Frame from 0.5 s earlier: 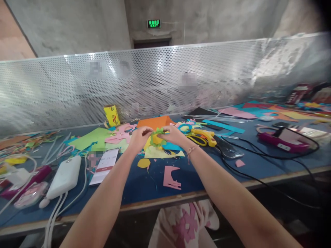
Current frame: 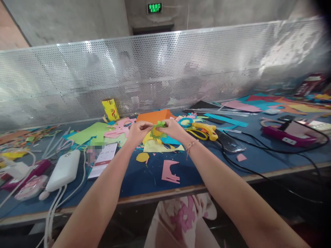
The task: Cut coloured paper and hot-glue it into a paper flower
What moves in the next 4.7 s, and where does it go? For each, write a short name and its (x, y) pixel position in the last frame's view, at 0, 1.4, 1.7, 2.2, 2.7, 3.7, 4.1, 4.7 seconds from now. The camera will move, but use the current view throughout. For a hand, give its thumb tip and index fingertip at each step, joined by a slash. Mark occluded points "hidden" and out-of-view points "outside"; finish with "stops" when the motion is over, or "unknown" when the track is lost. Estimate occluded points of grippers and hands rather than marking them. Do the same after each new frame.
yellow and green paper flower: (157, 132) (157, 132) (158, 132) (159, 131) (148, 123) (143, 122) (154, 129) (155, 136)
small pink paper piece: hidden hidden hidden hidden hidden (170, 119) (159, 118) (155, 126)
left hand: (153, 128)/(155, 127) (154, 128)/(154, 126) (155, 129)/(154, 126) (158, 129)/(155, 129) (144, 123)/(141, 124) (148, 129)/(144, 124) (159, 136)/(156, 129) (153, 128)/(153, 130)
right hand: (157, 128)/(164, 130) (154, 128)/(156, 130) (153, 127)/(161, 132) (155, 124)/(159, 129) (165, 117)/(162, 121) (173, 120)/(174, 117) (158, 123)/(158, 121) (153, 132)/(160, 133)

